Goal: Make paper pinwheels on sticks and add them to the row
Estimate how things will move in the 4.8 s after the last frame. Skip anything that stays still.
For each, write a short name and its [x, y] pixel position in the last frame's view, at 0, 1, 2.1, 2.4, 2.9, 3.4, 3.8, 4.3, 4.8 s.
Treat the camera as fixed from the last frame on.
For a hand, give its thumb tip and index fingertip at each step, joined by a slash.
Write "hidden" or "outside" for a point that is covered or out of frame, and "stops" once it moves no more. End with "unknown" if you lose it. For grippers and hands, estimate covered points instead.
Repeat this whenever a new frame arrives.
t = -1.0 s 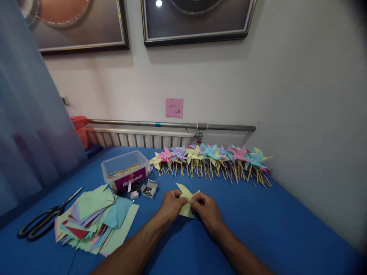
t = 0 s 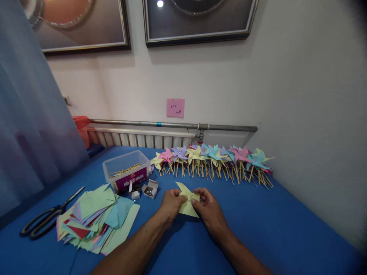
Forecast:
right hand: [191, 198]/[193, 194] [191, 198]/[193, 206] [191, 196]/[193, 201] [192, 197]/[194, 203] [191, 198]/[194, 203] [191, 192]/[191, 194] [190, 193]/[189, 196] stops

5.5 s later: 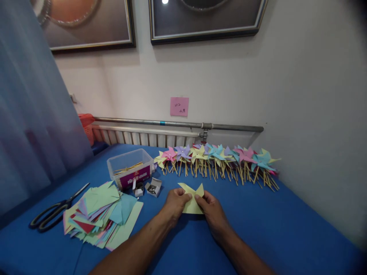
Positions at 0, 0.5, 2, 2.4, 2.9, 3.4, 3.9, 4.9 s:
yellow paper pinwheel: [193, 198] [194, 198] [186, 192] [188, 190] [190, 191] [191, 192] [190, 191] [194, 195]
left hand: [195, 194]/[191, 197] [198, 196]/[193, 198] [187, 190]/[179, 193] [192, 192]/[186, 193] [192, 193]/[186, 196] [192, 193]/[186, 197] [193, 192]/[185, 196] [198, 195]/[192, 200]
right hand: [194, 193]/[193, 195] [195, 194]/[192, 192] [191, 204]/[184, 198] [192, 196]/[190, 200] [195, 194]/[195, 201] [194, 195]/[194, 202] [194, 196]/[193, 205] [194, 193]/[199, 201]

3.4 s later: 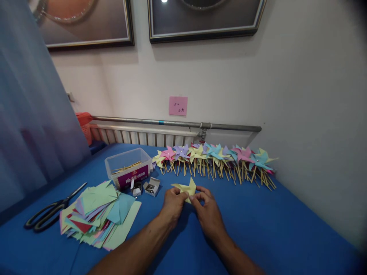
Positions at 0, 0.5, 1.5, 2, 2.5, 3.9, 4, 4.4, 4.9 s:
yellow paper pinwheel: [189, 191] [188, 190] [192, 194] [193, 196] stops
left hand: [190, 192]/[184, 196] [191, 192]/[183, 196] [196, 194]/[190, 199] [198, 196]/[193, 199] [195, 196]/[191, 199] [196, 196]/[190, 200] [196, 195]/[189, 200] [193, 194]/[189, 196] [178, 187]/[177, 192]
right hand: [192, 194]/[192, 201] [192, 195]/[191, 204] [192, 192]/[197, 201] [193, 194]/[191, 194] [191, 195]/[190, 194] [192, 196]/[190, 194] [192, 195]/[190, 194] [193, 195]/[191, 194] [196, 194]/[194, 195]

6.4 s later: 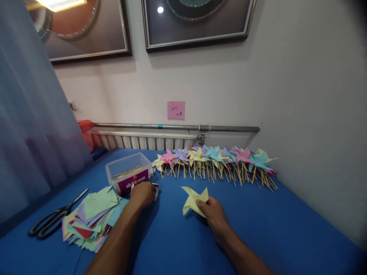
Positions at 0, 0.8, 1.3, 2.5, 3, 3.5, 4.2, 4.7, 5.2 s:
left hand: [152, 192]/[151, 194] [151, 195]/[152, 198] [151, 195]/[153, 198] [152, 193]/[152, 195] [154, 196]/[156, 200] [153, 194]/[155, 198] [154, 190]/[153, 195] [169, 189]/[169, 193] [174, 204]/[174, 208]

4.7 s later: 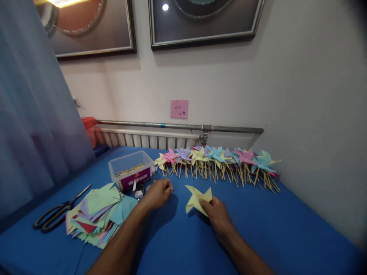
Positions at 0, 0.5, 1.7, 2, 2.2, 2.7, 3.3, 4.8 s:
small metal thumbtack: [173, 192] hidden hidden [183, 196] [189, 195] hidden hidden hidden
left hand: [171, 188]/[171, 192] [176, 203]/[176, 206] [175, 206]/[176, 210] [181, 196]/[183, 198] [187, 194]/[188, 197] [195, 200]/[196, 203] [192, 199]/[192, 202] [192, 199]/[191, 200]

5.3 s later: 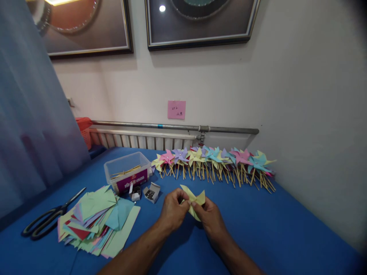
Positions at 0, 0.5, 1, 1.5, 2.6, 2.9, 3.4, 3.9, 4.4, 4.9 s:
left hand: [190, 201]/[187, 202] [190, 201]/[187, 201] [190, 201]/[187, 202] [189, 202]/[187, 202] [188, 194]/[184, 196] [192, 200]/[185, 202] stops

